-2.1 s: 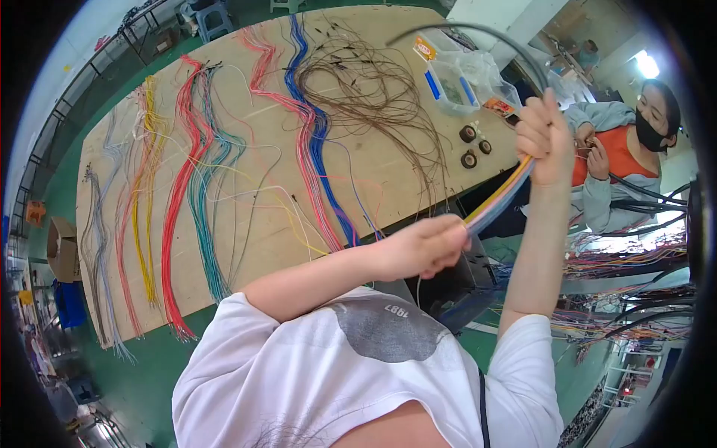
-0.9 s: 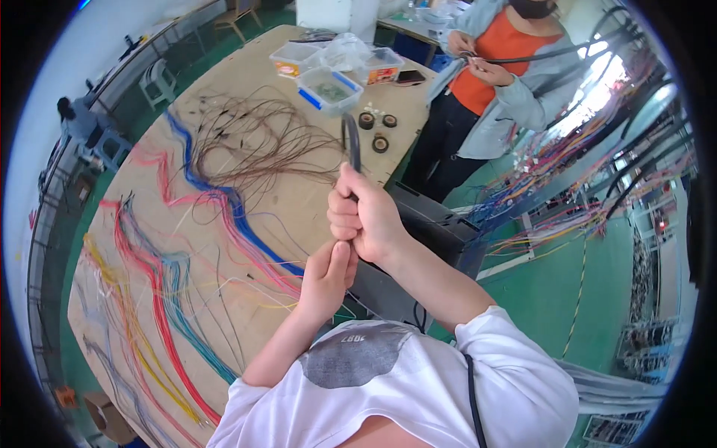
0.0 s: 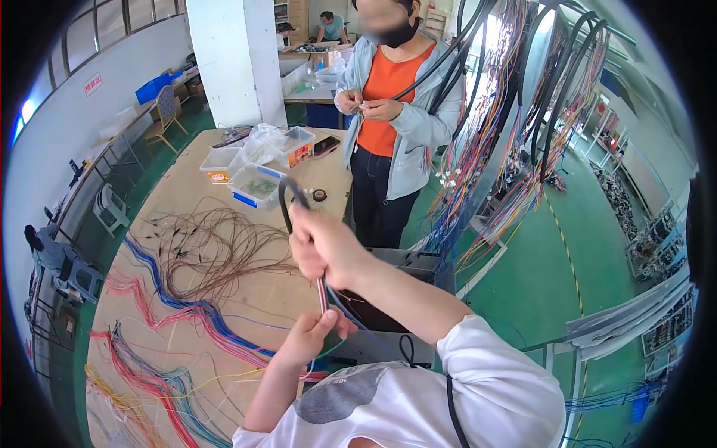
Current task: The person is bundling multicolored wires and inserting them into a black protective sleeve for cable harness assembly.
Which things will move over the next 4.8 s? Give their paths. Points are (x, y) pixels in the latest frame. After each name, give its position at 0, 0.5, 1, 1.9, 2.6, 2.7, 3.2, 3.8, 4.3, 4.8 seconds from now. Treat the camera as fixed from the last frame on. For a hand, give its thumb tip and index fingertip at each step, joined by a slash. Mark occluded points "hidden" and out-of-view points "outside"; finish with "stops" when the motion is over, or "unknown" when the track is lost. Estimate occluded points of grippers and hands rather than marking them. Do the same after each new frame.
black-sleeved multicolored wire harness: (300, 202) (322, 144) (359, 208) (354, 206) (324, 253) (306, 250) (300, 278) (306, 289) (302, 291) (316, 263)
left hand: (336, 309)/(345, 330) (366, 288)/(381, 302) (374, 278)/(385, 297) (375, 292)/(385, 308) (261, 235)/(296, 222) (275, 227)/(302, 222) (309, 272)/(319, 284) (318, 289)/(329, 301) (315, 288)/(327, 302) (227, 205)/(237, 200)
right hand: (299, 207)/(314, 239) (327, 139)/(337, 173) (346, 172)/(354, 192) (357, 210)/(364, 239) (363, 277)/(383, 297) (334, 277)/(351, 295) (342, 325)/(355, 335) (342, 337)/(342, 332) (342, 336)/(339, 326) (387, 322)/(395, 322)

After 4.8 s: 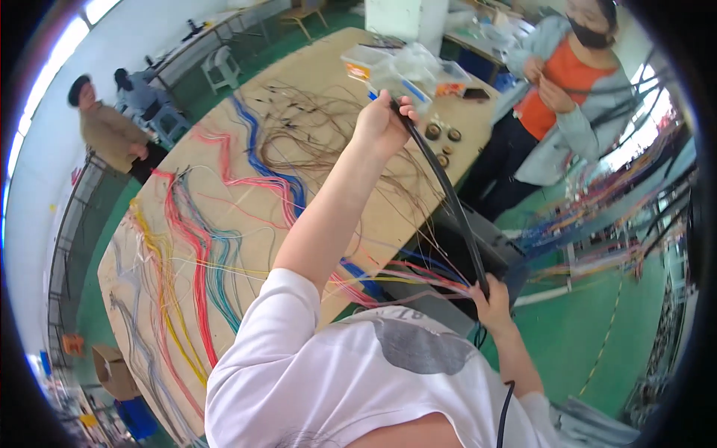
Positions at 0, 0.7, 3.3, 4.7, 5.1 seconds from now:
black-sleeved multicolored wire harness: (448, 193) (420, 191) hidden (656, 145) (668, 137)
left hand: (382, 93)/(397, 93) (369, 33)/(388, 40) (586, 60)/(599, 79) (565, 129)/(573, 134) (567, 129)/(574, 134)
right hand: (473, 286)/(478, 290) (491, 295)/(497, 302) unknown

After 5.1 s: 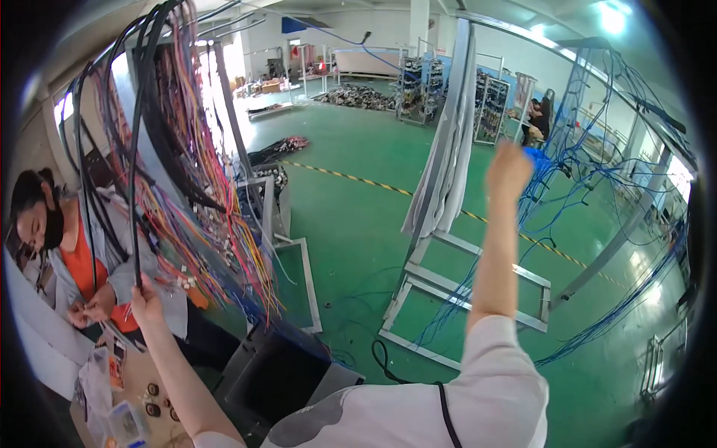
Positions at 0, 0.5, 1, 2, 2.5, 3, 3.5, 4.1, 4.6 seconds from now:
black-sleeved multicolored wire harness: (136, 146) (133, 202) (188, 192) stops
left hand: (131, 286)/(136, 277) (129, 284)/(131, 276) (199, 277)/(206, 272) (260, 317)/(243, 305) outside unknown
right hand: (493, 146)/(495, 151) (349, 360)/(347, 357) (292, 262)/(290, 264) (344, 260)/(346, 246) (277, 412)/(271, 409) outside (201, 439)/(196, 439) outside outside

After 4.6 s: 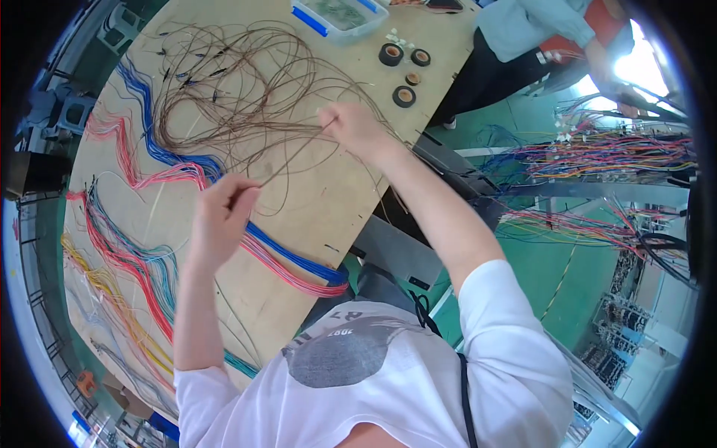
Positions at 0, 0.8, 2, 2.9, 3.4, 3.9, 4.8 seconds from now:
loose bunch of multicolored wires: (294, 157) (384, 203) (327, 298) (269, 285) (310, 250) (306, 267) (287, 316)
left hand: (254, 190)/(256, 187) (258, 242)/(260, 243) (315, 299)/(321, 296) (271, 299)/(287, 304) (298, 300)/(307, 307) (306, 289)/(311, 280) (268, 330)/(266, 329)
right hand: (331, 118)/(334, 122) (399, 198)/(392, 198) (341, 292)/(343, 295) (268, 248)/(259, 247) (330, 172)/(323, 186) (305, 257)/(294, 274) (280, 319)/(284, 326)

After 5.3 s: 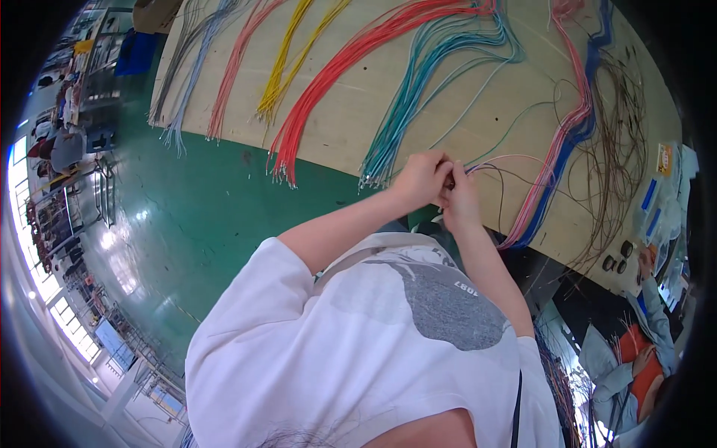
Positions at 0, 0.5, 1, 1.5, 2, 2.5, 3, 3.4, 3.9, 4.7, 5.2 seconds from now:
loose bunch of multicolored wires: (459, 175) (472, 195) (376, 164) (353, 109) (382, 99) (379, 99) (365, 81) (367, 82) (360, 78) (361, 83) (439, 165)
left hand: (439, 160)/(438, 158) (320, 100)/(316, 97) (387, 78)/(387, 83) (335, 94)/(359, 100) (300, 76)/(299, 74) (233, 106)/(229, 104) (230, 95)/(232, 94) (193, 86)/(194, 84) (194, 77)/(193, 78) (177, 50)/(180, 55) (496, 46)/(486, 61)
right hand: (462, 161)/(453, 168) (479, 178)/(468, 186) (372, 163)/(364, 165) (362, 86)/(345, 94) (375, 91)/(366, 92) (374, 93)/(366, 95) (358, 78)/(351, 81) (360, 77)/(355, 81) (353, 75)/(348, 79) (357, 79)/(350, 84) (404, 185)/(394, 178)

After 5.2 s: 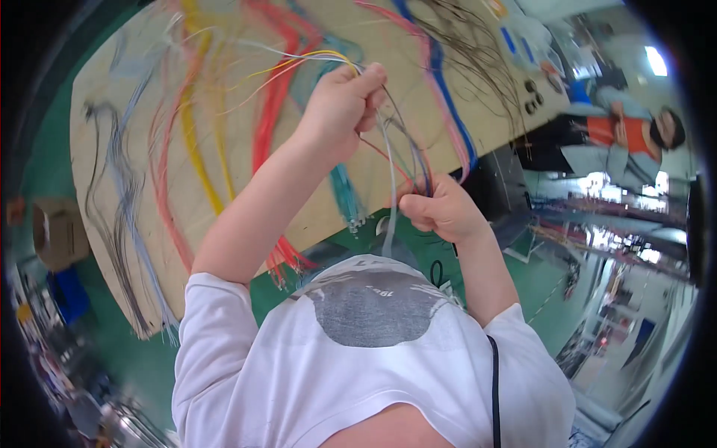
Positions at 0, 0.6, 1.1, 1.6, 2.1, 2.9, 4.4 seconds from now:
loose bunch of multicolored wires: (412, 162) (505, 151) (511, 163) (493, 152) (591, 217) (596, 190) (503, 214)
left hand: (385, 68)/(385, 82) (492, 166)/(489, 170) (504, 169)/(507, 175) (492, 157)/(494, 152) (595, 223)/(608, 207) (599, 195)/(589, 205) (511, 216)/(509, 223)
right hand: (404, 192)/(388, 197) (509, 149)/(498, 160) (521, 146)/(503, 155) (504, 152)/(495, 152) (588, 227)/(583, 231) (640, 199)/(616, 171) (509, 266)/(504, 270)

